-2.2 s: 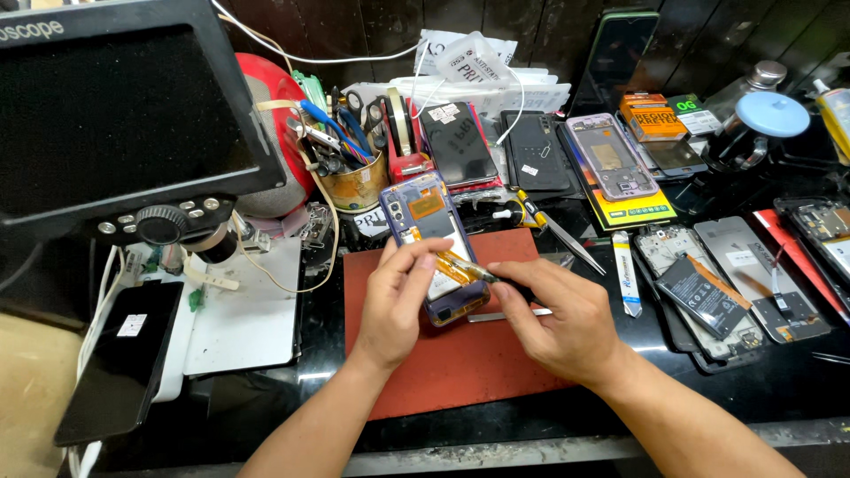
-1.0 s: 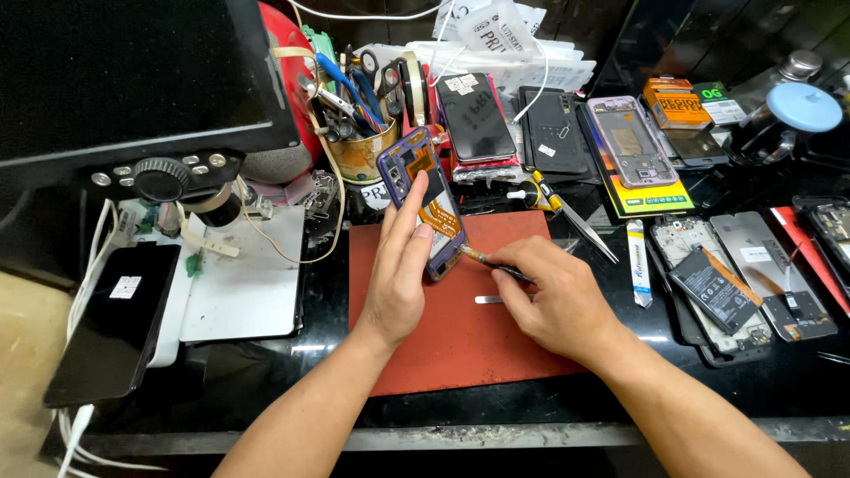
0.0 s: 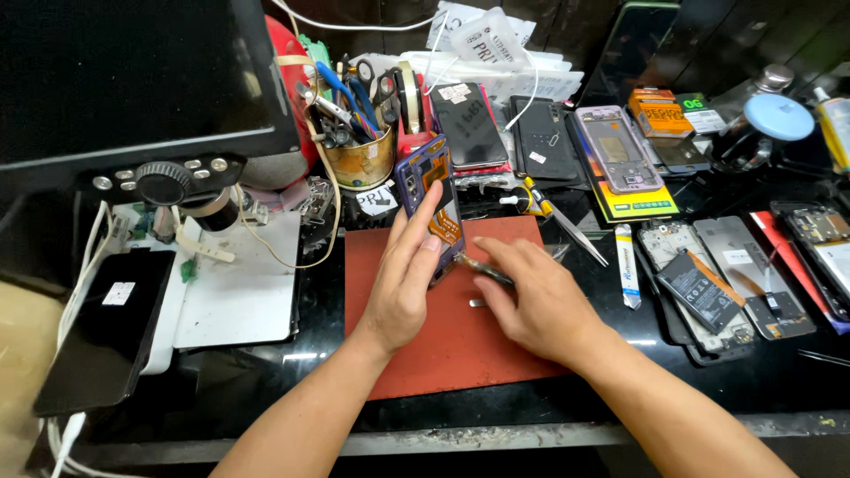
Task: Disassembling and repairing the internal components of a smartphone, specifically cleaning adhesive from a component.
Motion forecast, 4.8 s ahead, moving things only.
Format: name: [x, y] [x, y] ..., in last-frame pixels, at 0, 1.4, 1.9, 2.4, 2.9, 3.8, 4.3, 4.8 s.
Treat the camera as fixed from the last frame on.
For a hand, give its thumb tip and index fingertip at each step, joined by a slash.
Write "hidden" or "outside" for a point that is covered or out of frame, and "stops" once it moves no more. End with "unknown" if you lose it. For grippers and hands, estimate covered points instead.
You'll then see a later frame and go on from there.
purple smartphone with back removed: [433, 207] [439, 204] [431, 202] [466, 213] [480, 227] [487, 226] [484, 231] [480, 224]
dark-handled metal scraper knife: [495, 275] [481, 264] [507, 261] [583, 220] [563, 235] [539, 245] [544, 246] [553, 247]
left hand: [432, 240]/[438, 184] [431, 238]/[430, 187] [432, 226]/[419, 176] [464, 217]/[466, 193] [492, 242]/[495, 219] [502, 237]/[498, 231] [480, 232]/[487, 242] [487, 231]/[490, 230]
right hand: [478, 280]/[474, 246] [482, 279]/[484, 266] [510, 275]/[502, 257] [576, 221]/[571, 207] [551, 238]/[547, 216] [557, 241]/[534, 236] [561, 241]/[536, 237] [547, 251]/[542, 235]

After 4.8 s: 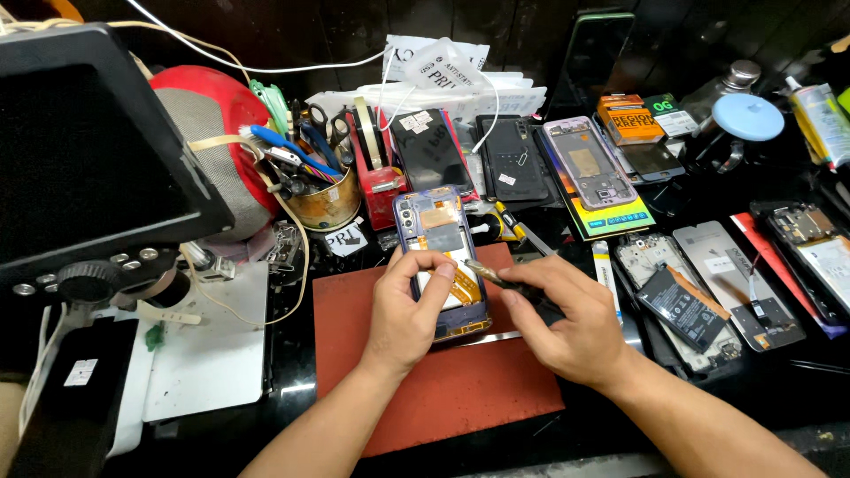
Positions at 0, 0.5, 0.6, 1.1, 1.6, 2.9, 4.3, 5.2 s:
purple smartphone with back removed: [441, 262] [441, 260] [440, 261] [438, 260] [438, 260] [413, 233] [412, 238] [418, 238]
dark-handled metal scraper knife: [511, 285] [506, 287] [505, 287] [504, 287] [506, 287] [506, 291] [494, 294] [485, 290]
left hand: [448, 269]/[452, 267] [452, 264]/[457, 262] [454, 263]/[459, 262] [456, 263]/[459, 263] [457, 263]/[460, 263] [413, 264]/[436, 230] [387, 251]/[425, 213] [397, 255]/[433, 215]
right hand: [506, 289]/[499, 274] [506, 288]/[497, 279] [506, 288]/[497, 279] [508, 288]/[495, 279] [506, 290]/[498, 280] [500, 294]/[492, 288] [482, 303]/[475, 268] [484, 296]/[473, 274]

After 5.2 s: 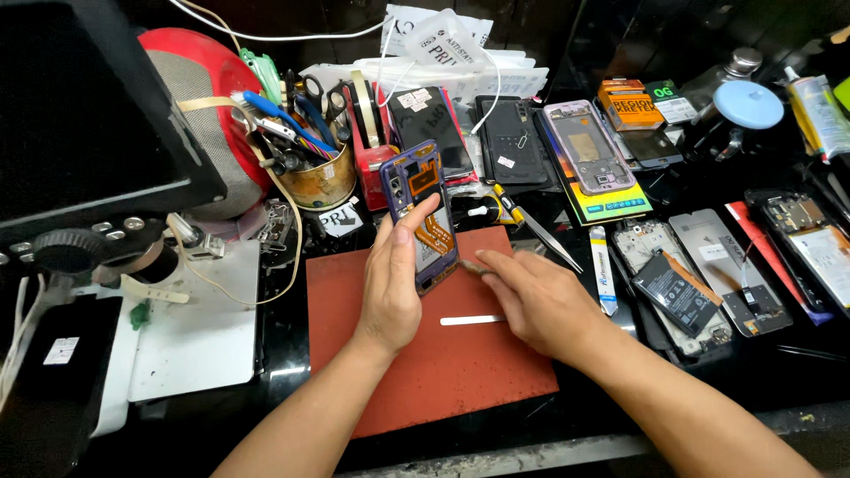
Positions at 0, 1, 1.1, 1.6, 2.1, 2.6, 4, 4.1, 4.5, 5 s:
purple smartphone with back removed: [421, 216] [409, 217] [420, 226] [448, 249] [445, 249] [444, 247] [448, 244] [454, 244] [456, 244] [464, 243]
dark-handled metal scraper knife: [485, 272] [500, 271] [509, 262] [503, 266] [505, 268] [505, 269] [532, 255] stops
left hand: [399, 233]/[436, 193] [399, 227]/[423, 190] [426, 236]/[439, 216] [455, 251]/[462, 246] [455, 253]/[455, 252] [450, 254]/[451, 256] [444, 268]/[475, 257] [448, 272]/[479, 261] [450, 274]/[482, 264] [454, 282]/[484, 271]
right hand: [484, 278]/[473, 255] [493, 274]/[483, 263] [499, 267]/[492, 252] [501, 270]/[493, 264] [501, 270]/[494, 266] [504, 274]/[497, 262] [526, 258]/[519, 246] [524, 254]/[518, 244] [522, 254]/[516, 246] [531, 258]/[524, 228]

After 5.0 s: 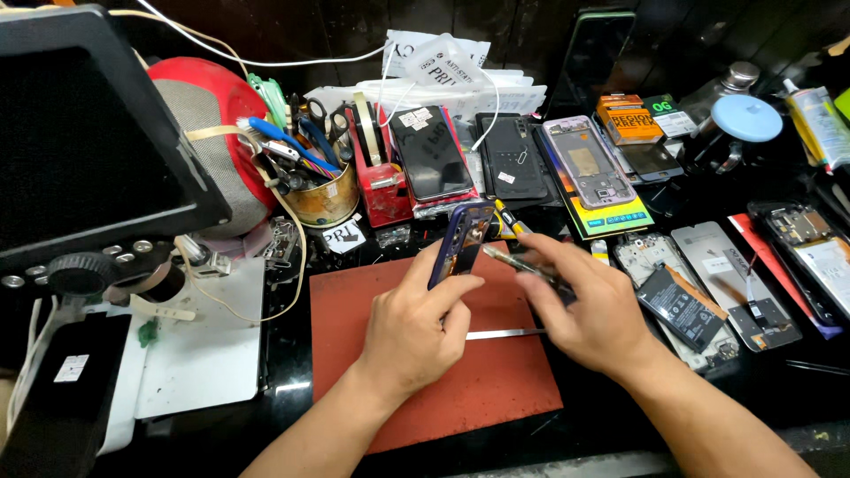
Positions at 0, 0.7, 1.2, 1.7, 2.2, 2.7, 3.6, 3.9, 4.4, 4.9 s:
purple smartphone with back removed: [460, 258] [457, 251] [437, 266] [443, 269] [445, 272] [442, 269] [440, 271] [442, 272] [441, 271] [439, 252]
dark-handled metal scraper knife: [529, 268] [516, 264] [522, 275] [511, 286] [503, 287] [500, 288] [483, 292] [484, 294] [487, 291] [512, 284]
left hand: [450, 296]/[479, 285] [447, 292]/[478, 277] [437, 276]/[462, 257] [452, 273]/[463, 262] [455, 274]/[459, 270] [454, 275]/[455, 270] [437, 274]/[439, 279] [437, 273]/[445, 279] [438, 269]/[444, 275] [434, 284]/[456, 281]
right hand: [526, 271]/[518, 242] [518, 265]/[509, 247] [515, 279]/[515, 262] [507, 289]/[503, 280] [503, 287]/[497, 288] [500, 290]/[492, 292] [486, 304]/[482, 292] [485, 306]/[482, 292] [488, 301]/[487, 286] [513, 293]/[517, 285]

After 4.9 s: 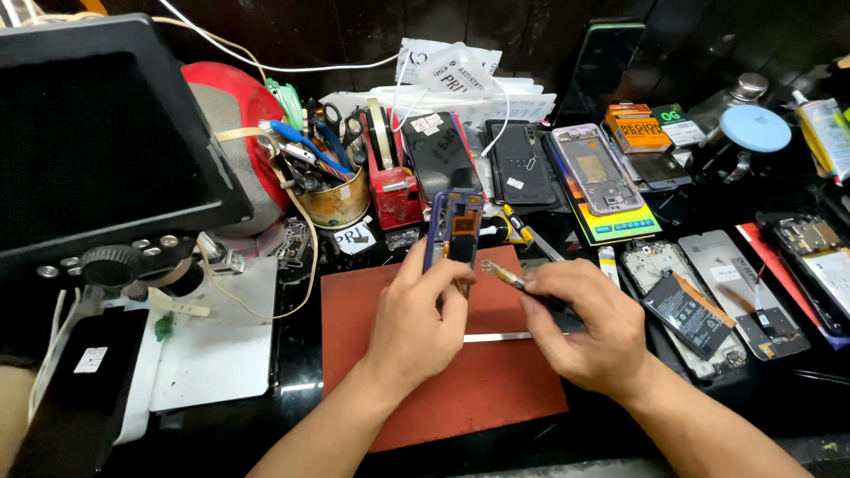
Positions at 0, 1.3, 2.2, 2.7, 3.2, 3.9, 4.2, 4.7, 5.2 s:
purple smartphone with back removed: [454, 255] [475, 259] [466, 283] [461, 276] [457, 273] [454, 265] [470, 261] stops
left hand: [449, 286]/[471, 284] [468, 315]/[470, 320] [469, 281]/[477, 278] [463, 273]/[468, 280] [463, 273]/[469, 277] [447, 288]/[479, 277] [464, 309]/[488, 299] [460, 313]/[485, 298] [459, 314]/[483, 301]
right hand: [527, 296]/[532, 287] [528, 295]/[536, 257] [520, 299]/[517, 280] [516, 298]/[512, 281] [522, 302]/[517, 285] [534, 295]/[534, 281] [529, 293]/[530, 278] [528, 292]/[529, 276] [544, 289]/[528, 256]

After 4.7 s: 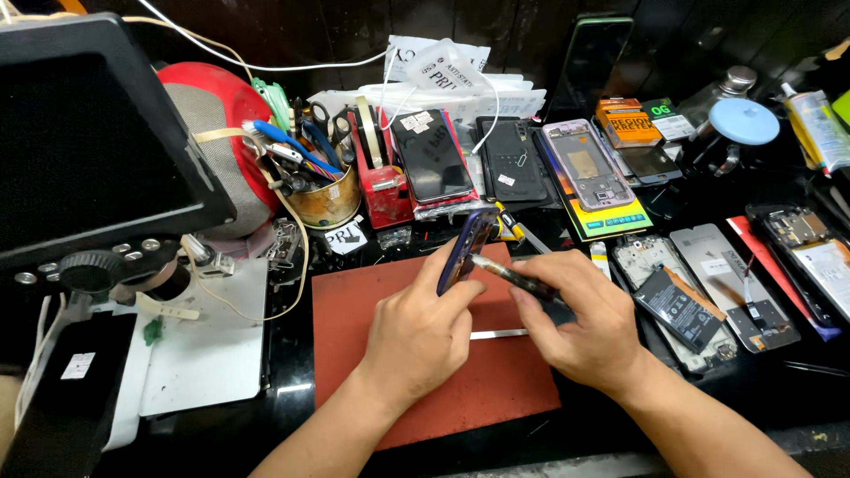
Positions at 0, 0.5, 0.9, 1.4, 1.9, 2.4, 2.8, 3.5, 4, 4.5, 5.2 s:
purple smartphone with back removed: [464, 256] [465, 256] [467, 255] [466, 254] [454, 278] [452, 274] [453, 274] [452, 269] [452, 269] [443, 261] [472, 260]
dark-handled metal scraper knife: [518, 279] [513, 277] [514, 276] [512, 275] [512, 287] [511, 289] [511, 289] [514, 292] [514, 294] [538, 263] [560, 246]
left hand: [451, 309]/[476, 293] [450, 310]/[473, 297] [451, 311]/[474, 297] [449, 310]/[474, 294] [460, 277]/[469, 273] [457, 273]/[467, 271] [456, 274]/[466, 273] [460, 272]/[463, 272] [459, 273]/[464, 271] [439, 275]/[472, 261] [461, 300]/[492, 287]
right hand: [518, 286]/[518, 270] [534, 283]/[518, 250] [532, 280]/[518, 250] [532, 280]/[517, 249] [520, 293]/[514, 268] [515, 296]/[508, 275] [518, 296]/[510, 276] [517, 302]/[512, 287] [514, 300]/[512, 287] [534, 269]/[537, 264] [569, 256]/[566, 246]

